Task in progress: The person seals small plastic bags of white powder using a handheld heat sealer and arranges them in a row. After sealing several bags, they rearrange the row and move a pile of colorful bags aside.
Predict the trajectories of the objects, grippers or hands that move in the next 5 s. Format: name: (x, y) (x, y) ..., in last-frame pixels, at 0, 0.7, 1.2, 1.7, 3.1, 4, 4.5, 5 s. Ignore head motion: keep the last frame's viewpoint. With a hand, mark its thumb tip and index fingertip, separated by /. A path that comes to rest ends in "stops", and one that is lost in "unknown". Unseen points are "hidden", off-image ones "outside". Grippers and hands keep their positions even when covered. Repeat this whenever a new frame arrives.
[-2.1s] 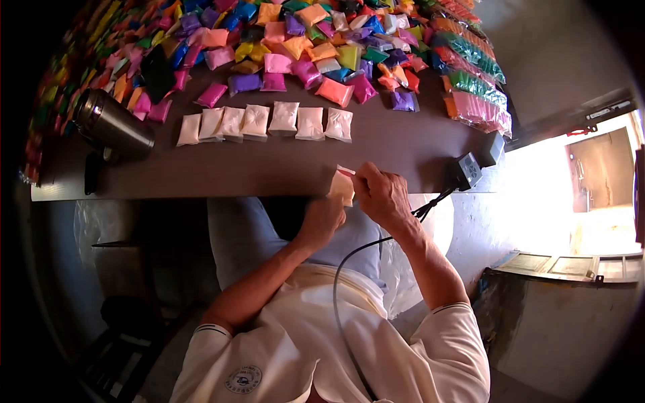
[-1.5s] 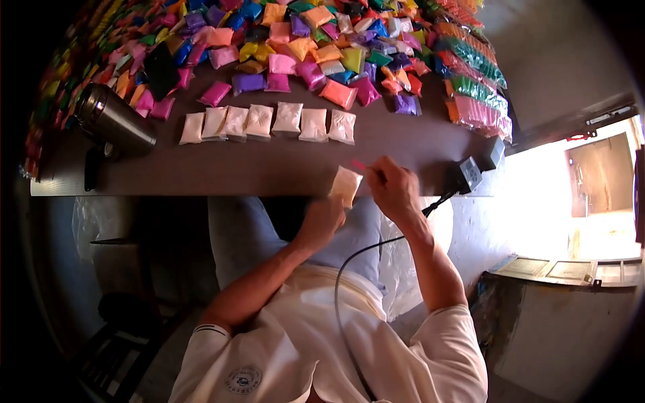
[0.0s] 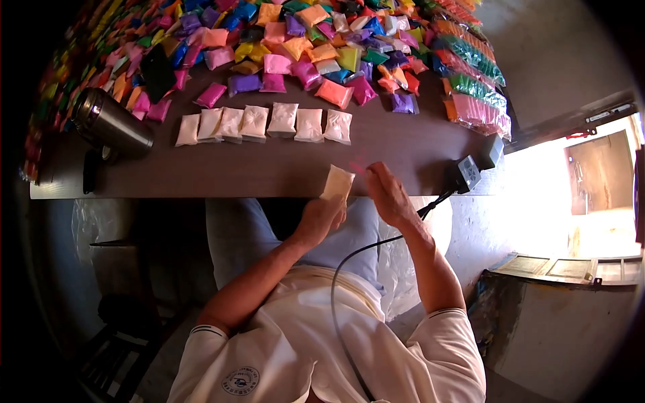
pink plastic tool: (359, 168) (345, 177) (351, 164) (335, 175) (384, 135) (417, 67) (393, 114) (359, 182)
small pale powder bag: (338, 183) (338, 182) (336, 187) (336, 185) (374, 143) (365, 132) stops
small pale powder bag: hidden hidden hidden hidden hidden hidden (400, 36) (338, 177)
left hand: (341, 195)/(336, 220) (344, 193)/(335, 219) (338, 197)/(326, 224) (340, 193)/(333, 221) (325, 207)/(318, 230) (298, 202)/(291, 216) (297, 200)/(289, 212) (316, 206)/(311, 223)
right hand: (369, 174)/(369, 176) (356, 176)/(364, 177) (361, 167)/(368, 169) (350, 178)/(358, 179) (386, 140)/(388, 130) (412, 70)/(418, 66) (411, 44)/(412, 45) (349, 190)/(343, 194)

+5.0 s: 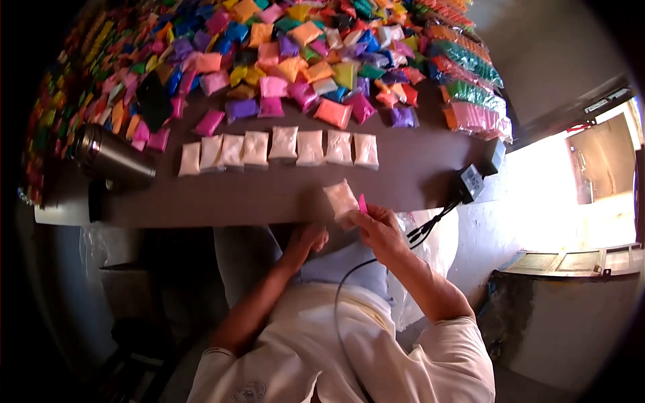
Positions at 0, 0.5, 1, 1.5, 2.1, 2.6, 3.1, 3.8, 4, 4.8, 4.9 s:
pink plastic tool: (363, 205) (350, 215) (351, 211) (351, 206) (354, 195) (341, 208) (360, 199) (350, 191) (373, 194) (357, 200) (357, 199)
left hand: (323, 228)/(318, 244) (330, 221)/(335, 235) (327, 219)/(338, 231) (335, 219)/(333, 245) (338, 219)/(332, 245) (347, 215)/(339, 241) (343, 224)/(334, 249) (341, 215)/(339, 243) (345, 230)/(342, 239) (349, 218)/(343, 242) (352, 216)/(346, 241)
right hand: (353, 213)/(348, 217) (344, 223)/(336, 230) (344, 227)/(336, 229) (363, 209)/(368, 204) (365, 196)/(373, 198) (353, 207)/(361, 207) (369, 201)/(372, 201) (364, 195)/(366, 193) (383, 201)/(384, 202) (364, 199)/(373, 203) (361, 200)/(372, 203)

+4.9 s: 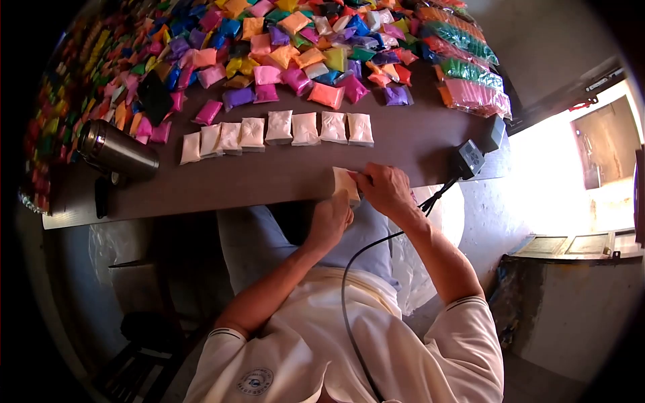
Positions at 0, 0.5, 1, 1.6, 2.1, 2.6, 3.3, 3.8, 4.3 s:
pink plastic tool: (353, 175) (360, 186) (378, 190) (377, 183) (386, 179) (390, 181) (387, 177) (381, 184) (381, 189)
small pale powder bag: (345, 184) (345, 183) (362, 189) (356, 194) (363, 198) (366, 207) (363, 205) (358, 197) (360, 205)
left hand: (347, 191)/(343, 217) (340, 191)/(337, 220) (353, 205)/(344, 230) (350, 200)/(350, 224) (358, 207)/(350, 234) (347, 201)/(363, 214) (359, 215)/(359, 229) (356, 208)/(356, 224) (362, 220)/(354, 238)
right hand: (356, 176)/(368, 179) (358, 188)/(356, 195) (364, 191)/(359, 195) (371, 188)/(357, 196) (384, 182)/(364, 193) (369, 204)/(359, 201) (366, 194)/(355, 195) (363, 198)/(353, 202) (367, 201)/(354, 200)

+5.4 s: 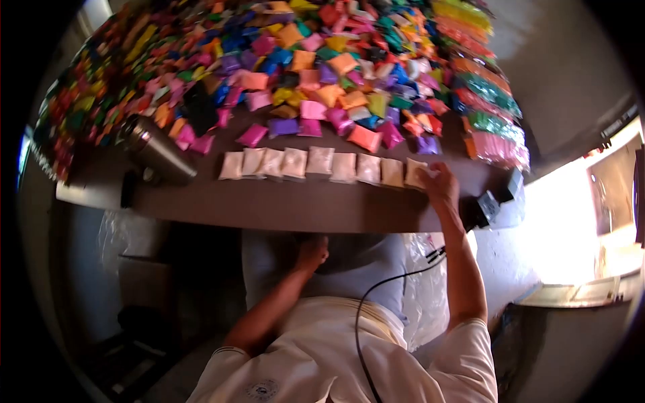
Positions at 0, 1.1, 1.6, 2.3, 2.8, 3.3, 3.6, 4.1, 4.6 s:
right hand: (421, 172)/(431, 169) (254, 185)/(264, 178) (284, 185)/(290, 179) (342, 188)/(347, 184) (368, 190)/(372, 190) (410, 179)/(412, 183) (437, 119)/(438, 123) (427, 87)/(435, 94) (441, 93)/(443, 95)

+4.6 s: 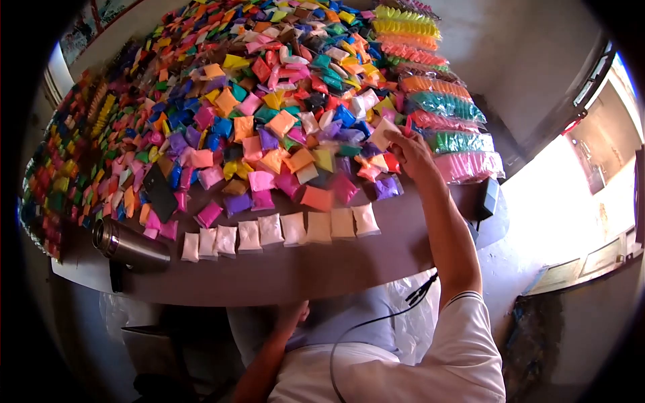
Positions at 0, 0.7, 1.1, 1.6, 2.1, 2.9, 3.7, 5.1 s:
pink plastic tool: (408, 127) (364, 307) (370, 310) (367, 287) (364, 291) (370, 293) stops
small pale powder bag: (384, 134) (345, 290) (335, 293) (349, 306) stops
left hand: (306, 295)/(303, 309) (333, 298)/(345, 315) (334, 302)/(346, 306) (350, 320)/(350, 325) (347, 317)/(345, 325) (350, 320)/(346, 329) (339, 318)/(342, 328) (343, 318)/(343, 329)
right hand: (387, 134)/(390, 134) (351, 305)/(343, 296) (345, 318)/(339, 303) (344, 301)/(341, 297) (346, 305)/(342, 301) (349, 303)/(346, 300) (350, 304)/(343, 300) (348, 298)/(341, 297)

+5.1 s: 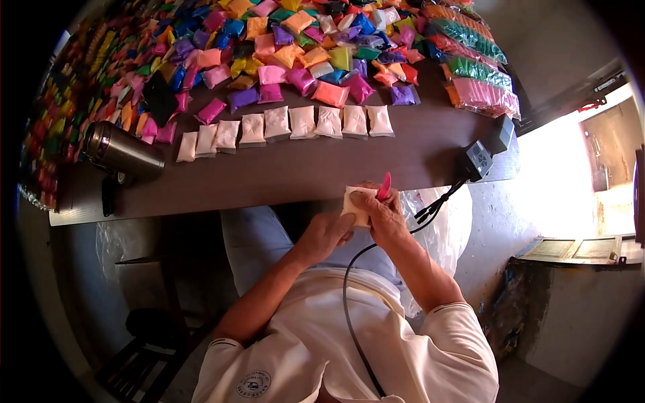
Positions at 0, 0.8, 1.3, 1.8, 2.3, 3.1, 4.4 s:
pink plastic tool: (385, 186) (377, 192) (375, 189) (376, 194) (374, 190) (384, 188) (371, 193)
left hand: (351, 217)/(349, 235) (348, 213)/(344, 231) (350, 214)/(347, 234) (349, 219)/(347, 235) (340, 211)/(341, 238) (347, 218)/(348, 234) (342, 212)/(344, 231)
right hand: (359, 192)/(351, 194) (356, 201)/(349, 207) (354, 198)/(348, 203) (355, 198)/(346, 205) (369, 203)/(344, 201) (358, 198)/(352, 198) (349, 200)/(341, 207)

